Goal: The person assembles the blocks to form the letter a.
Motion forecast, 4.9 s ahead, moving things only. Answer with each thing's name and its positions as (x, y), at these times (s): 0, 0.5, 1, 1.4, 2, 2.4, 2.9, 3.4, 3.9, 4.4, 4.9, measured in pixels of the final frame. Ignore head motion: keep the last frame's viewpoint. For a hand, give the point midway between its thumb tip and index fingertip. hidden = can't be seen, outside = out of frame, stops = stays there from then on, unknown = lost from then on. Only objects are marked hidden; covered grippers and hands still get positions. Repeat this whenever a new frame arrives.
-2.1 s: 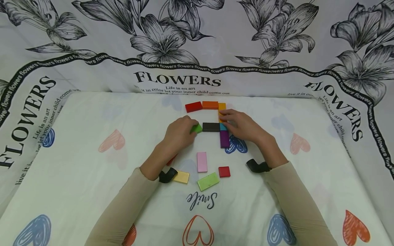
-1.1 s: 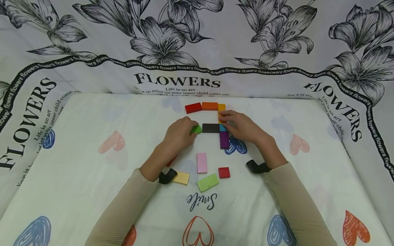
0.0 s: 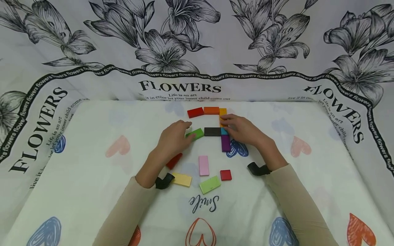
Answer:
red rectangular block: (174, 161) (175, 158) (175, 156) (175, 157) (176, 156) (179, 150) (183, 145) (182, 149) (183, 149) stops
left hand: (190, 131) (181, 139) (173, 153) (173, 157) (172, 157) (176, 150) (180, 146) (177, 149) (178, 150) stops

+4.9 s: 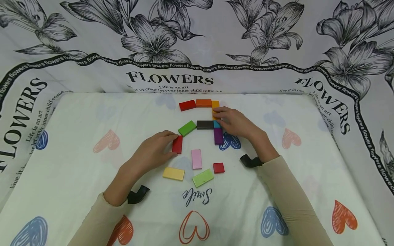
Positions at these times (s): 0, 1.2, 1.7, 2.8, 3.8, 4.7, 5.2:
pale yellow rectangular block: (174, 174) (174, 174) (174, 174) (178, 173) (188, 170) (195, 166) (196, 166)
pink rectangular block: (196, 159) (196, 159) (196, 159) (196, 159) (196, 159) (201, 157) (204, 155)
left hand: (172, 146) (175, 147) (175, 147) (175, 171) (181, 170) (188, 170) (189, 168)

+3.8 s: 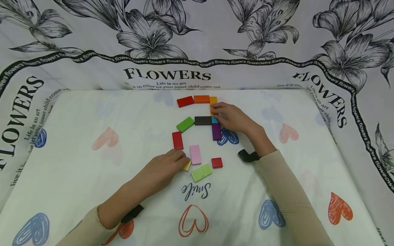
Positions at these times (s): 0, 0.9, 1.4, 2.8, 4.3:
pale yellow rectangular block: (187, 166) (193, 162) (194, 162) (195, 159) (194, 158)
left hand: (179, 166) (186, 166) (187, 164) (187, 162) (186, 159)

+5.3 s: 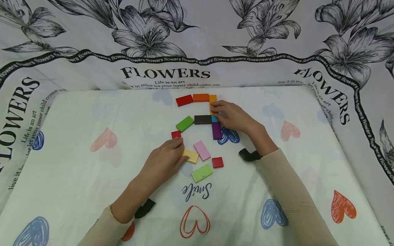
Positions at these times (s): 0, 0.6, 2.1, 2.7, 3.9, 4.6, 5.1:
right hand: (208, 113) (207, 113) (207, 114) (205, 124) (196, 153) (196, 151) (196, 148)

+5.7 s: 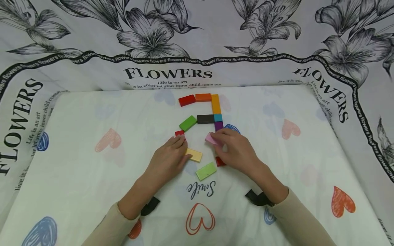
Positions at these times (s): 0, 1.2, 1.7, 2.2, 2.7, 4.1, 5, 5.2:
pink rectangular block: (211, 139) (230, 147) (231, 148) (232, 148) (232, 148) (230, 145) stops
right hand: (207, 142) (225, 149) (225, 149) (227, 149) (225, 150) (212, 166) stops

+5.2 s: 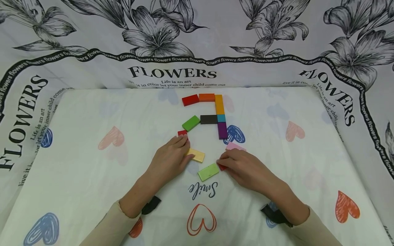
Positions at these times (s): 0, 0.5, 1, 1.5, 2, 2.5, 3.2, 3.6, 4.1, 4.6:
small red square block: (222, 167) (222, 161) (222, 151) (222, 144) stops
right hand: (216, 169) (217, 165) (216, 155) (217, 147) (216, 147) (217, 146) (217, 147) (215, 147) (204, 168) (200, 179)

